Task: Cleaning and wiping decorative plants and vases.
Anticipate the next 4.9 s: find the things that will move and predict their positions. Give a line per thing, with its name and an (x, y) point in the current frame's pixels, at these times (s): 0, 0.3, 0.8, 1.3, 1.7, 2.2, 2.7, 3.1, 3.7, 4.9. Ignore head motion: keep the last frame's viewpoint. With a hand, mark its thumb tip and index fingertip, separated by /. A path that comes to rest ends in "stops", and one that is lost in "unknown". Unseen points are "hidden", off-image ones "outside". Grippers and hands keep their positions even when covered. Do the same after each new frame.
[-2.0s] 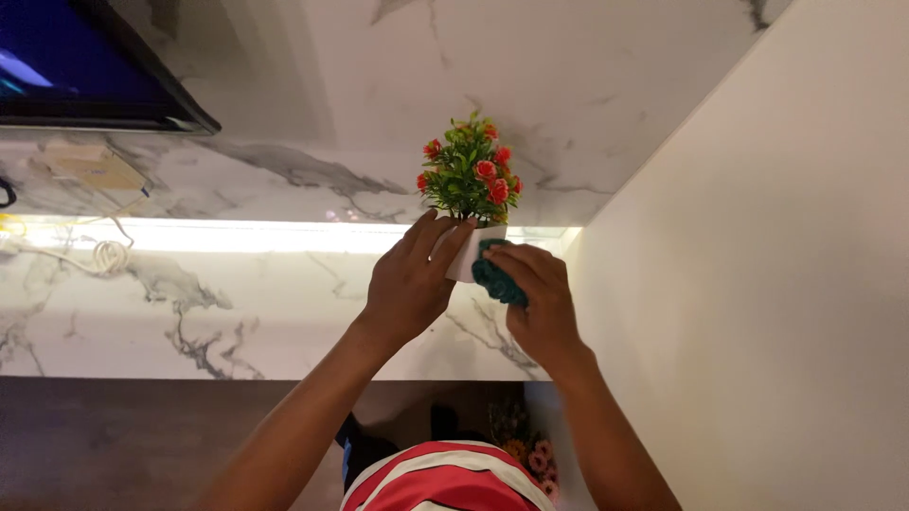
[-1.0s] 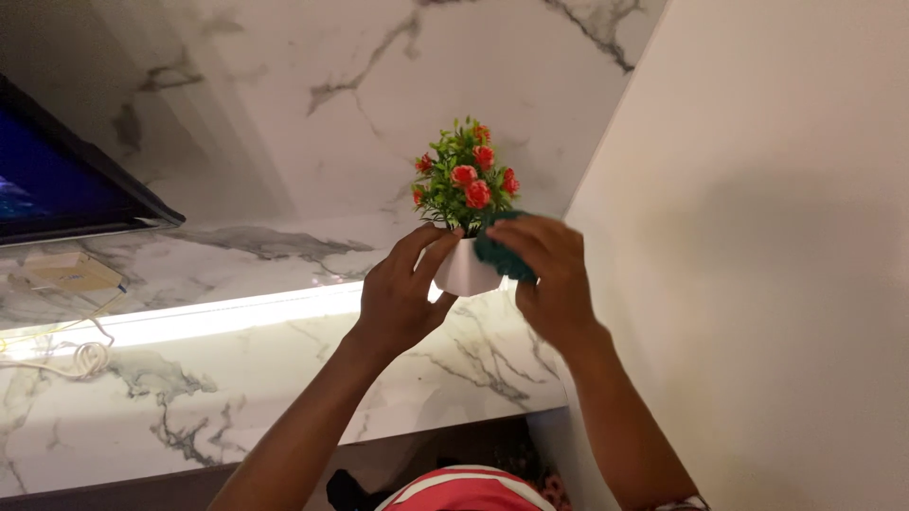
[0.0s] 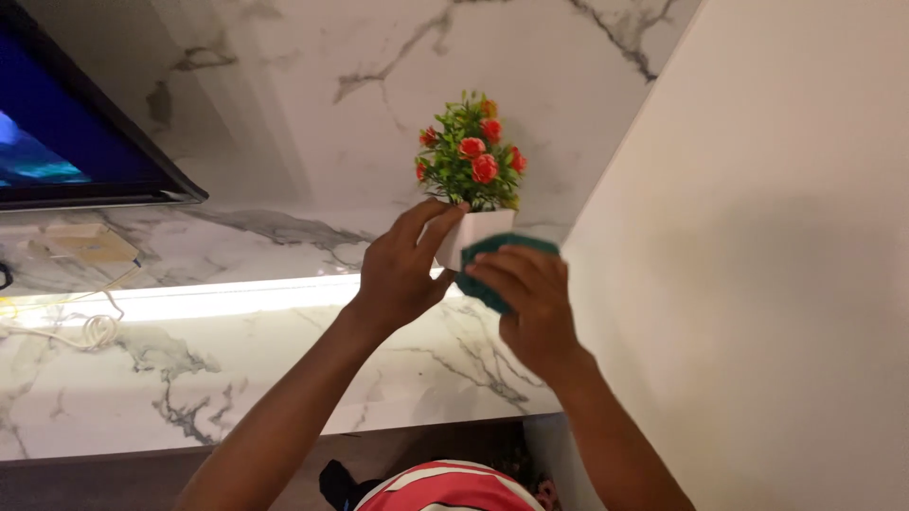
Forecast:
artificial red flower plant in white pot: (473, 182) (483, 200) (482, 198) (467, 200) (462, 193) (473, 188) (458, 190) (469, 202) (460, 184) (458, 183)
green plaid cloth: (497, 271) (507, 249) (510, 238) (496, 248) (489, 242) (509, 236) (535, 270) (502, 277) (482, 266) (481, 254)
left hand: (453, 270)/(462, 206) (460, 277)/(474, 225) (464, 282)/(471, 220) (451, 286)/(454, 225) (446, 280)/(451, 218) (461, 270)/(467, 211) (449, 276)/(433, 211) (456, 290)/(458, 226) (449, 274)/(456, 210) (453, 271)/(444, 214)
right hand: (515, 301)/(474, 267) (530, 274)/(495, 239) (533, 261)/(498, 227) (506, 269)/(476, 239) (506, 263)/(474, 234) (532, 259)/(498, 222) (553, 289)/(531, 250) (519, 292)/(495, 256) (500, 290)/(465, 261) (488, 275)/(459, 246)

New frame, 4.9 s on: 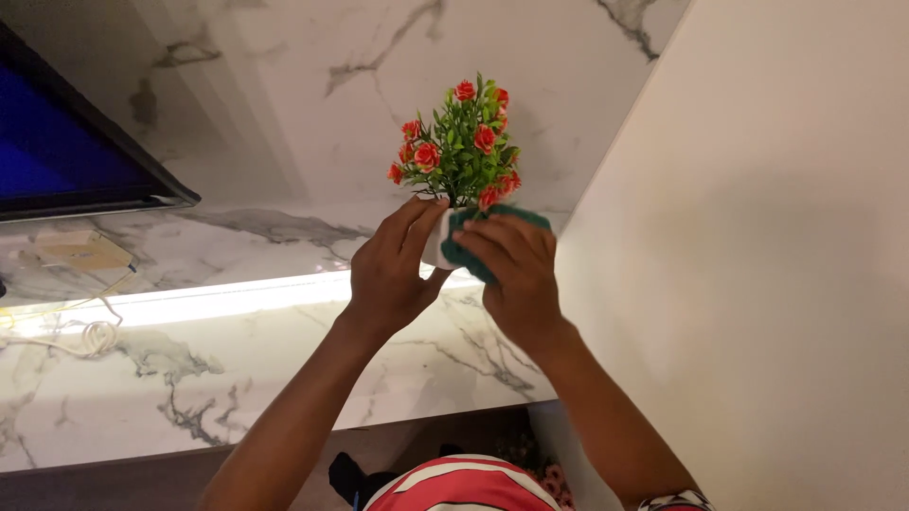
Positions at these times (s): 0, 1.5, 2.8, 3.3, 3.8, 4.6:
artificial red flower plant in white pot: (457, 170) (460, 182) (456, 171) (450, 188) (461, 186) (475, 181)
green plaid cloth: (483, 241) (501, 254) (519, 247) (506, 254) (486, 249) (505, 234)
left hand: (455, 259)/(444, 203) (460, 274)/(438, 205) (462, 268)/(456, 209) (460, 277)/(439, 209) (463, 283)/(459, 219) (474, 274)/(469, 211)
right hand: (491, 263)/(461, 234) (519, 274)/(497, 235) (534, 269)/(516, 224) (521, 275)/(502, 233) (506, 270)/(476, 232) (524, 254)/(493, 218)

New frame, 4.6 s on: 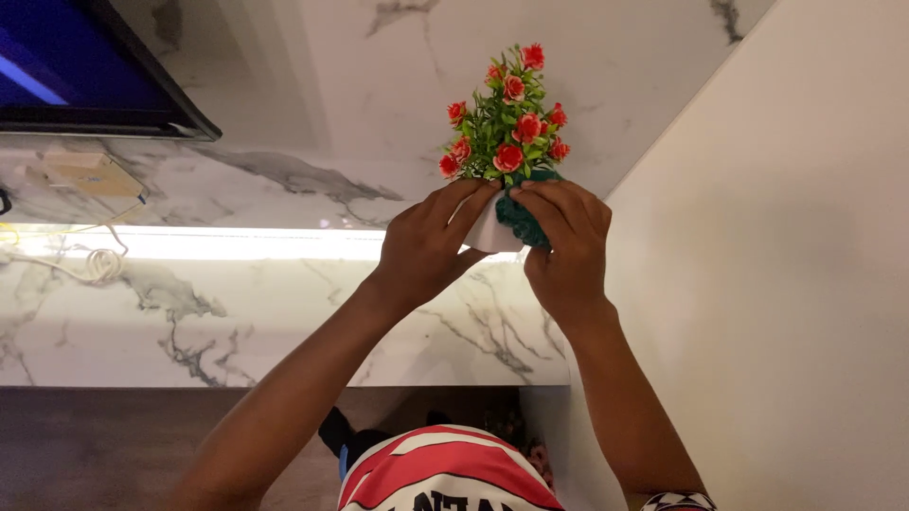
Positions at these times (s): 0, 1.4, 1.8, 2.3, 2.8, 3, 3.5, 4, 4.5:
artificial red flower plant in white pot: (504, 152) (484, 148) (471, 155) (481, 147) (465, 137) (457, 138) (461, 129) (472, 118) (472, 125)
green plaid cloth: (527, 212) (530, 232) (514, 236) (529, 214) (515, 192) (491, 224) (494, 206) (520, 182) (525, 187)
left hand: (489, 248)/(494, 183) (473, 245)/(467, 172) (463, 251)/(478, 181) (465, 235)/(469, 176) (459, 233)/(456, 168) (449, 234)/(455, 173) (460, 227)/(455, 162) (465, 220)/(458, 156) (458, 230)/(460, 170)
right hand: (543, 235)/(517, 193) (531, 247)/(527, 202) (518, 255)/(508, 208) (542, 238)/(526, 188) (526, 212)/(496, 177) (502, 250)/(465, 223) (512, 234)/(476, 204) (516, 203)/(485, 179) (517, 205)/(488, 183)

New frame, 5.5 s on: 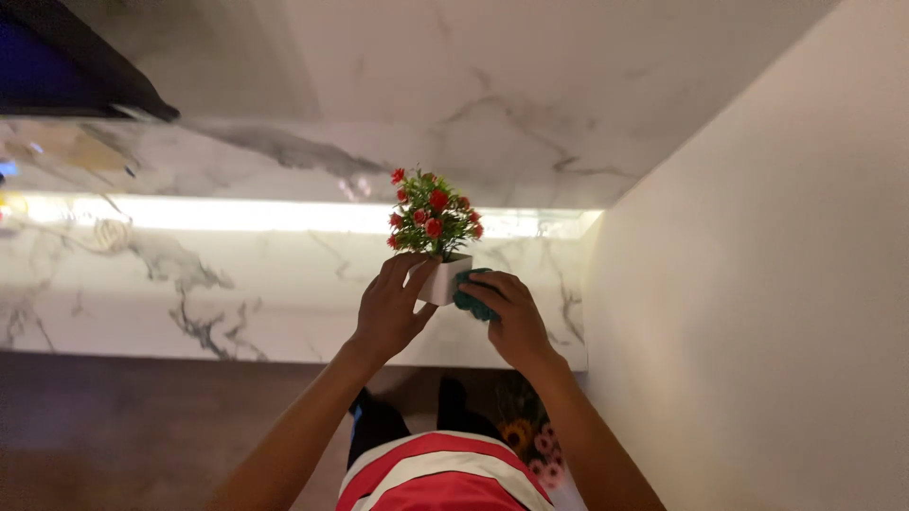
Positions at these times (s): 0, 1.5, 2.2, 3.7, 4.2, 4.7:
artificial red flower plant in white pot: (436, 237) (429, 327) (420, 310) (429, 304) (418, 289) (416, 277)
left hand: (432, 306)/(435, 256) (413, 385)/(431, 348) (408, 363)/(424, 335) (410, 397)/(399, 351) (404, 385)/(396, 329) (410, 357)/(399, 310)
right hand: (497, 318)/(464, 288) (427, 391)/(444, 351) (416, 367)/(435, 337) (439, 361)/(453, 336) (425, 358)/(432, 327) (424, 356)/(427, 319)

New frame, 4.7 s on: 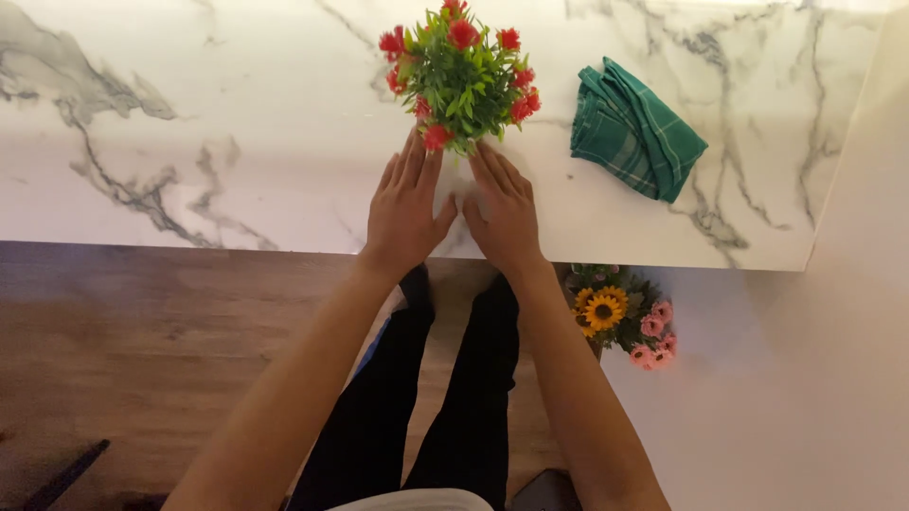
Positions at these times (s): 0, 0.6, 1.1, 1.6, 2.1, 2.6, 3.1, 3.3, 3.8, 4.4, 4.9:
artificial red flower plant in white pot: (459, 82) (456, 53) (467, 52) (496, 56) (478, 39) (480, 38) (471, 40) (475, 40) (478, 32) (465, 37) (467, 30)
left hand: (452, 200)/(436, 135) (454, 188)/(440, 129) (463, 188)/(440, 125) (469, 177)/(454, 109) (470, 178)/(464, 113) (473, 174)/(439, 109) (477, 177)/(449, 120) (478, 176)/(456, 118) (478, 172)/(463, 108) (480, 171)/(446, 114) (476, 171)/(449, 112)
right hand: (469, 197)/(475, 148) (468, 175)/(469, 134) (484, 165)/(507, 111) (503, 147)/(533, 86) (502, 137)/(538, 67) (505, 144)/(528, 84) (501, 153)/(522, 89) (503, 155)/(523, 85) (506, 138)/(531, 68) (489, 155)/(484, 114) (486, 160)/(467, 105)

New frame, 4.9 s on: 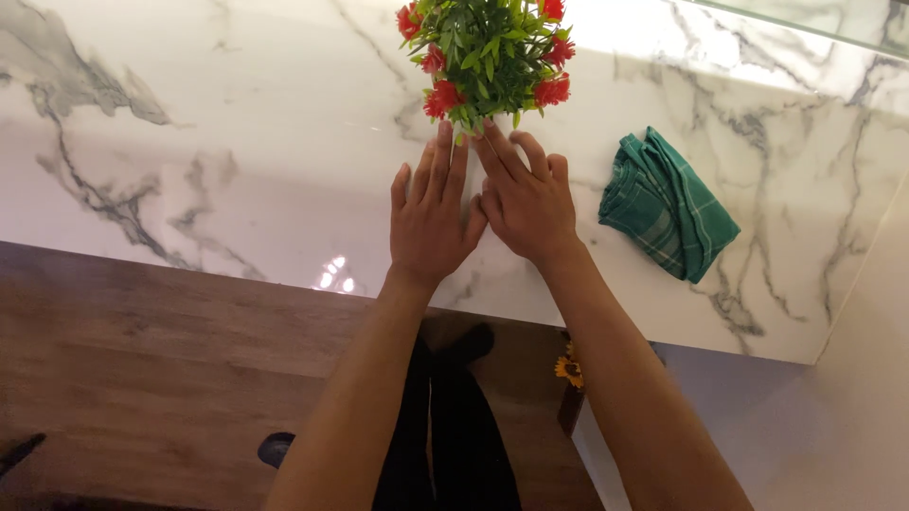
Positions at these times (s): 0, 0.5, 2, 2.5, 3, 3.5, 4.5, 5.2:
left hand: (477, 200)/(457, 138) (471, 186)/(457, 115) (478, 183)/(445, 120) (471, 191)/(443, 121) (476, 196)/(441, 122) (464, 197)/(435, 124) (467, 179)/(438, 99) (456, 211)/(453, 152)
right hand: (488, 190)/(477, 133) (492, 186)/(487, 132) (495, 163)/(530, 120) (495, 173)/(533, 131) (489, 176)/(525, 126) (485, 185)/(518, 142) (486, 171)/(528, 112) (474, 193)/(495, 139)

